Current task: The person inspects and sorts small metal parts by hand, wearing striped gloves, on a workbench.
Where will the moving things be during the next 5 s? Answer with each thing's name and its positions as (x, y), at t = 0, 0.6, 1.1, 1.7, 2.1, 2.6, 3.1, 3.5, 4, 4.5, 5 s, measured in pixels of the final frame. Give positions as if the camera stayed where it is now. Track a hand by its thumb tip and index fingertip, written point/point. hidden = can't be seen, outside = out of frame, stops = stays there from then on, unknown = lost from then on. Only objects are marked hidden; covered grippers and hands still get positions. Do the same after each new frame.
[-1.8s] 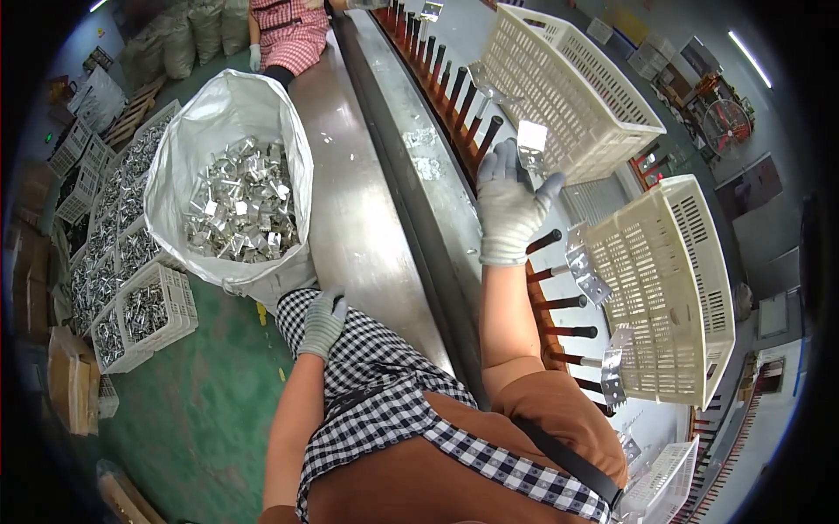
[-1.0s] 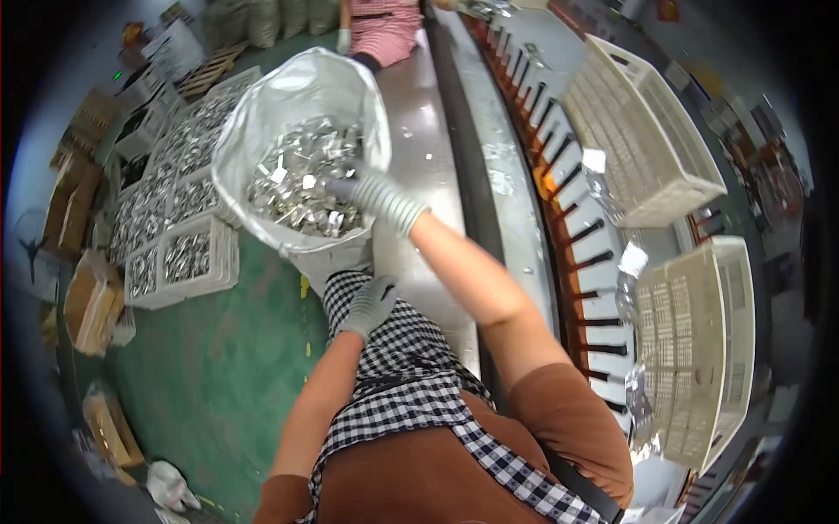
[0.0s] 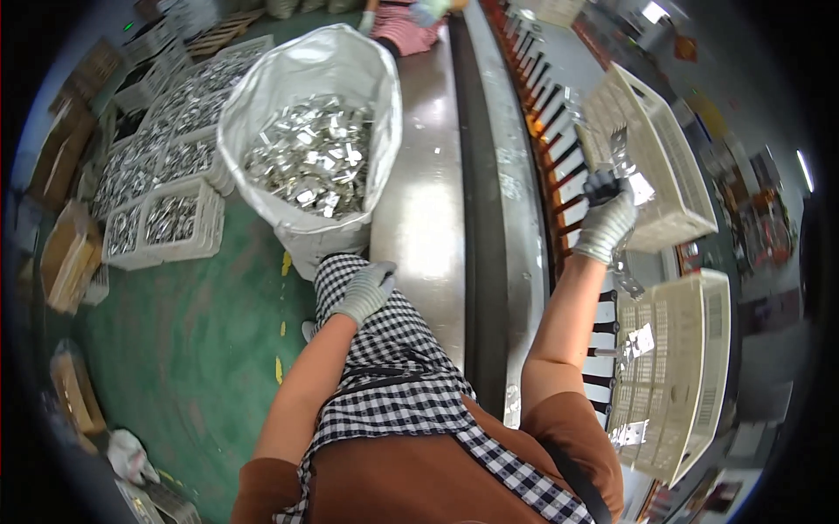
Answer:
toothed metal bracket: (636, 345) (636, 345) (636, 345) (502, 45) hidden hidden hidden hidden hidden hidden hidden
toothed metal bracket: hidden hidden (618, 465) (618, 465) (618, 465) (618, 204) hidden hidden hidden hidden hidden
toothed metal bracket: hidden hidden hidden hidden hidden hidden hidden hidden (584, 453) (584, 453) (584, 279)
left hand: (392, 277)/(393, 268) (386, 278)/(387, 269) (384, 275)/(386, 266) (387, 278)/(387, 270) (377, 280)/(380, 270) (379, 280)/(381, 271) (386, 281)/(387, 271) (373, 280)/(375, 272) (389, 240)/(389, 224) (557, 324)/(563, 310) (627, 281)/(619, 301)
right hand: (628, 174)/(610, 164) (421, 200)/(411, 198) (621, 234)/(596, 206) (464, 79)/(447, 77) (511, 222)/(503, 211) (602, 183)/(588, 175) (378, 206)/(386, 210) (411, 256)/(419, 257) (395, 234)/(391, 235) (367, 245)/(380, 248) (376, 247)/(375, 243)

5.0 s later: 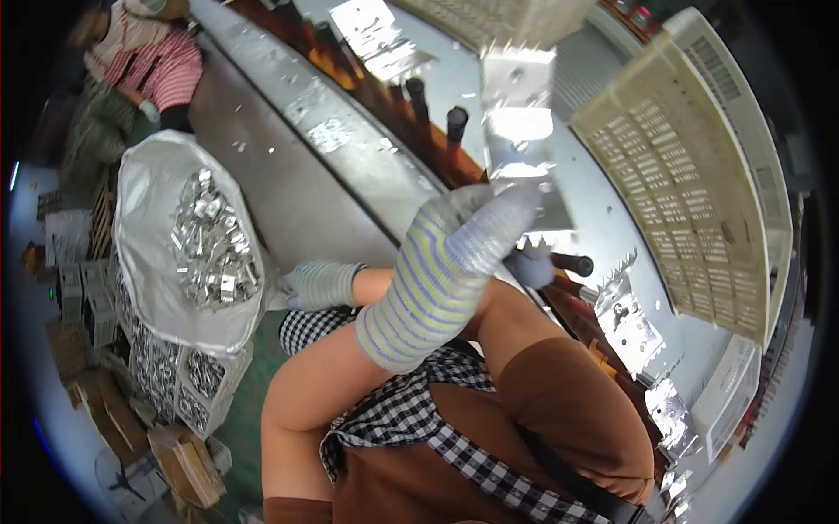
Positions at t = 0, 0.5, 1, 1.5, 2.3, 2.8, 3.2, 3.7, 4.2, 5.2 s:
toothed metal bracket: (522, 141) (107, 286) hidden hidden hidden hidden hidden hidden hidden hidden
toothed metal bracket: hidden (651, 361) (651, 361) (535, 157) (148, 212) hidden hidden hidden hidden hidden
toothed metal bracket: hidden hidden hidden hidden (624, 317) (624, 317) (624, 317) outside hidden hidden
toothed metal bracket: hidden hidden hidden hidden hidden hidden (656, 356) (656, 356) (656, 356) outside
left hand: (535, 196)/(552, 218) (114, 288)/(129, 249) (281, 241)/(321, 220) (540, 202)/(557, 239) (172, 195)/(194, 180) (203, 243)/(232, 226) (425, 129)/(477, 182) (128, 69)/(157, 55) (179, 280)/(189, 275) (244, 13)/(270, 27)
right hand: (294, 302)/(296, 290) (311, 301)/(317, 287) (305, 300)/(301, 291) (298, 315)/(295, 303) (310, 308)/(310, 293) (312, 314)/(316, 299) (297, 316)/(282, 307) (307, 325)/(309, 310) (314, 322)/(322, 306) (307, 332)/(300, 314)

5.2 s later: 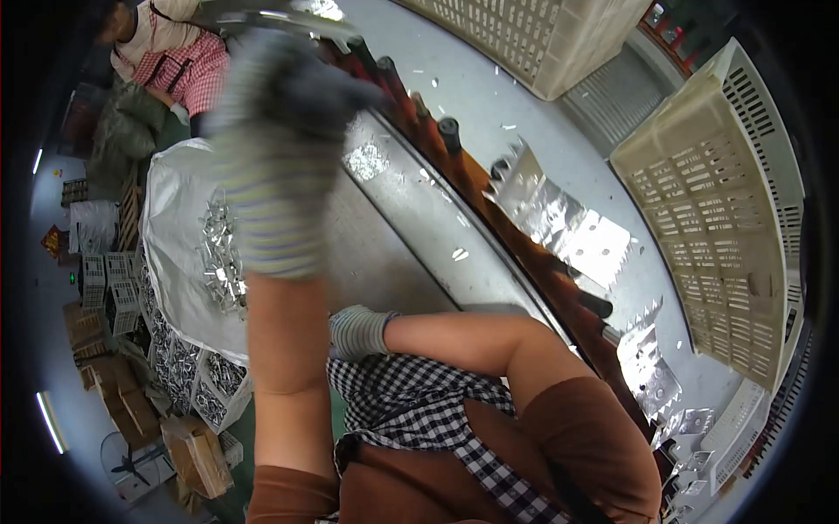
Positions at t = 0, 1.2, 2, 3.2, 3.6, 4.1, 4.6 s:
toothed metal bracket: (648, 367) (470, 78) hidden hidden hidden hidden hidden
toothed metal bracket: hidden (667, 380) (667, 380) outside hidden hidden hidden
toothed metal bracket: hidden hidden hidden (610, 309) (610, 309) (610, 309) (396, 42)
left hand: (268, 45)/(299, 62) (435, 103)/(462, 103) (255, 214)/(292, 208) (329, 6)/(396, 58) unknown

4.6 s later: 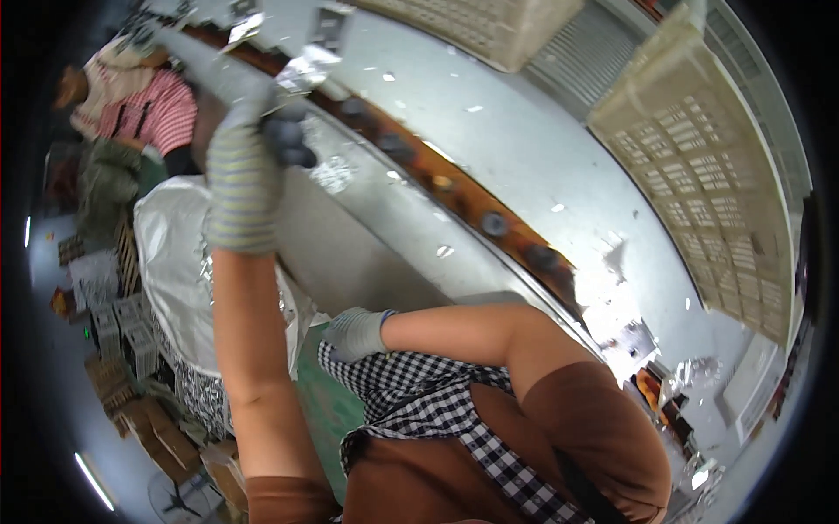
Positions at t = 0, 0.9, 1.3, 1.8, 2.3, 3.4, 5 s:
toothed metal bracket: hidden (610, 234) (520, 164) (56, 245) hidden hidden hidden
toothed metal bracket: hidden hidden hidden hidden hidden (673, 313) (131, 454)
left hand: (256, 82)/(281, 98) (217, 279)/(249, 269) (474, 175)/(503, 227) (79, 268)/(101, 267) (274, 312)/(289, 294) (347, 316)/(362, 293) (346, 327)/(360, 301)
right hand: (335, 354)/(338, 341) (339, 354)/(343, 340) (334, 342)/(323, 330) (343, 347)/(343, 336) (351, 340)/(357, 328) (447, 146)/(416, 131) (179, 345)/(162, 312)

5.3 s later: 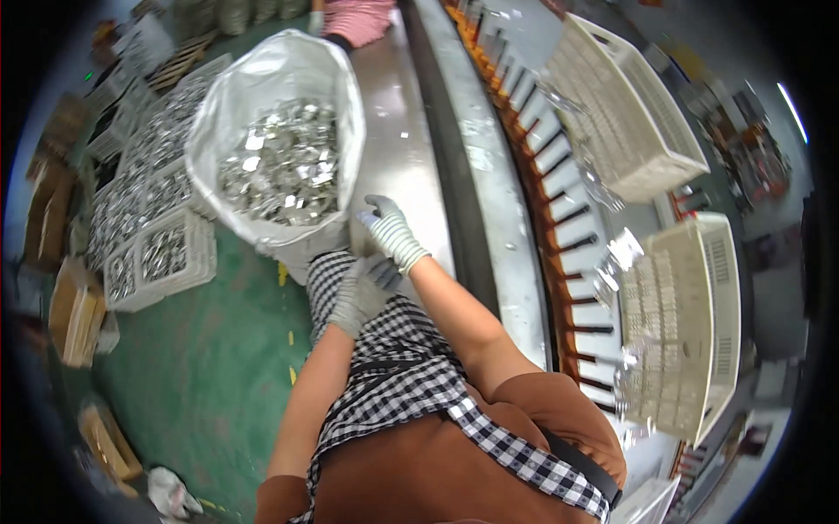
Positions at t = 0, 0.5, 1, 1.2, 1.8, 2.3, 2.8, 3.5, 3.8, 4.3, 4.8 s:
toothed metal bracket: (617, 261) (617, 261) (617, 261) (530, 64) hidden hidden hidden hidden hidden hidden hidden
toothed metal bracket: hidden (605, 205) (605, 205) (605, 205) (605, 205) (605, 205) outside hidden hidden hidden hidden
toothed metal bracket: hidden hidden hidden hidden (636, 320) (636, 320) (636, 320) (636, 320) (552, 85) hidden hidden
right hand: (362, 212)/(373, 194) (514, 161)/(547, 153) (491, 93)/(525, 89) (495, 62)/(530, 66) (328, 129)/(335, 114) (494, 106)/(531, 104) (358, 73)/(363, 65) (512, 108)/(544, 108) (513, 79)/(548, 80) (345, 149)/(346, 138) (494, 159)/(530, 151)

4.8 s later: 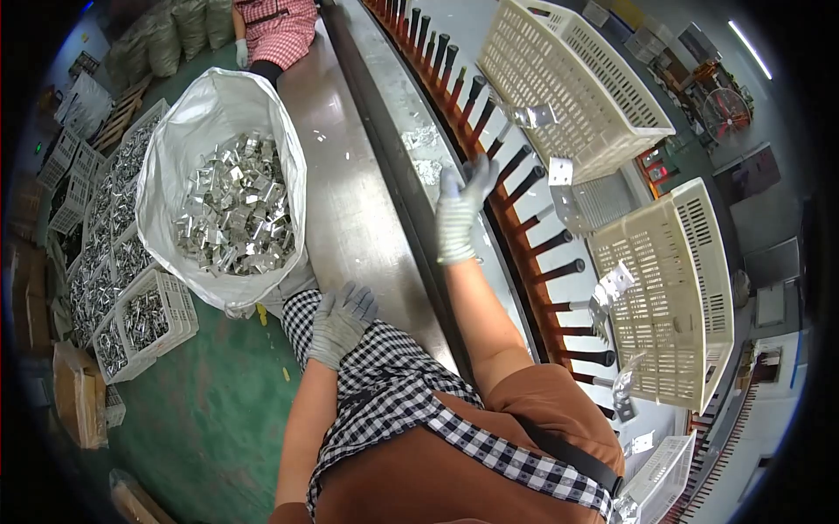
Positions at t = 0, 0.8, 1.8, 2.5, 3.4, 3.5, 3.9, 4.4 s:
toothed metal bracket: hidden (625, 393) (625, 393) (287, 97) hidden hidden hidden hidden
toothed metal bracket: hidden hidden hidden (512, 111) (512, 111) (512, 111) (419, 17) hidden
right hand: (445, 169)/(483, 152) (467, 124)/(501, 114) (425, 214)/(462, 189) (284, 155)/(290, 110) (473, 157)/(508, 144) (460, 137)/(499, 125) (319, 58)/(314, 37) (382, 205)/(419, 175)

